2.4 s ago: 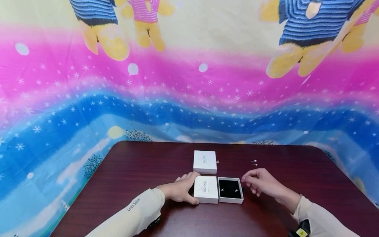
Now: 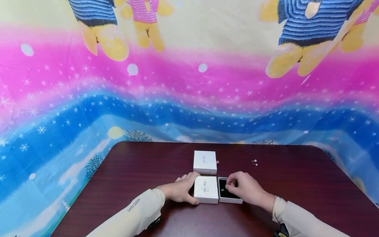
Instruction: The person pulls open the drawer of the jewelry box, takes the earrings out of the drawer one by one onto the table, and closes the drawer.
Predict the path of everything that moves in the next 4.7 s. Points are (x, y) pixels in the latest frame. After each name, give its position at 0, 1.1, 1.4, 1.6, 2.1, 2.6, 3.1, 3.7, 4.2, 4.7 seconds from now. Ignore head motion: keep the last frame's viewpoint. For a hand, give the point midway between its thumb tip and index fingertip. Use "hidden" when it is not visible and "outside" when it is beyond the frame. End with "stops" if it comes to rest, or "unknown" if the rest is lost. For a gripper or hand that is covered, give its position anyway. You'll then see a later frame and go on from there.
small silver stud earring: (223, 190) (223, 190) (223, 190) (223, 190) (222, 190) (222, 189) (223, 189) (223, 188) (224, 185) (229, 181)

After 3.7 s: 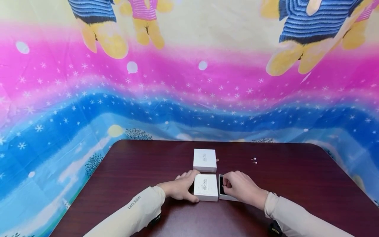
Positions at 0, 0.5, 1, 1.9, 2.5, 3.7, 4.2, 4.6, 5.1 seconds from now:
small silver stud earring: (223, 186) (224, 183) (229, 179) (240, 176) (247, 175) (258, 179) (260, 181) stops
right hand: (229, 188) (229, 186) (233, 183) (244, 179) (251, 178) (262, 182) (264, 184) (265, 185) (267, 186)

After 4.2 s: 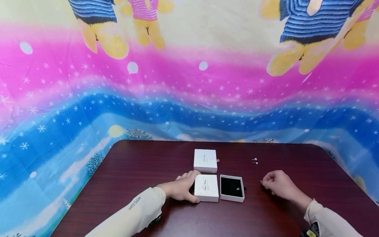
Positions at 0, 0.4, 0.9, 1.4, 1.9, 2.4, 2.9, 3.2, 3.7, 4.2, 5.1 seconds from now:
right hand: (265, 185) (266, 185) (268, 186) (268, 186) (268, 187) (268, 187) (268, 185) (266, 184) (262, 184) (257, 182) (250, 181)

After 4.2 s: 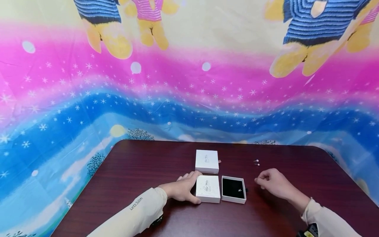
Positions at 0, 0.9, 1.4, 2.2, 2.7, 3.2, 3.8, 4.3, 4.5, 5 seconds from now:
right hand: (259, 184) (252, 182) (248, 184) (244, 188) (242, 190) stops

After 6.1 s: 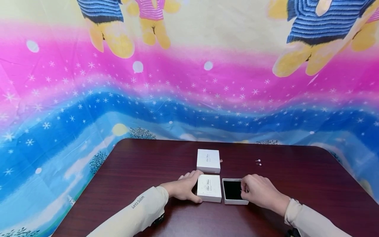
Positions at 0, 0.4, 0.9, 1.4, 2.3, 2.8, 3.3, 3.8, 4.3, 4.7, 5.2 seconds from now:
small silver stud earring: (242, 191) (242, 191) (242, 189) (243, 188) (246, 184) (248, 184) (253, 182) (257, 181) (261, 179) (262, 181) (265, 184)
right hand: (247, 194) (247, 193) (248, 191) (248, 190) (251, 187) (255, 186) (259, 185) (263, 184) (266, 183) (267, 184) (270, 187)

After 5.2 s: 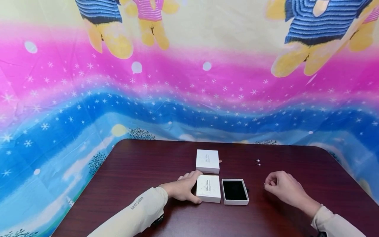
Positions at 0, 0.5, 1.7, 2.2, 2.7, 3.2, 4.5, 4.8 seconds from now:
small silver stud earring: (264, 184) (266, 187) (267, 189) stops
right hand: (269, 187) (270, 190) (272, 193) (273, 193) (273, 193) (273, 193) (273, 192) (273, 190)

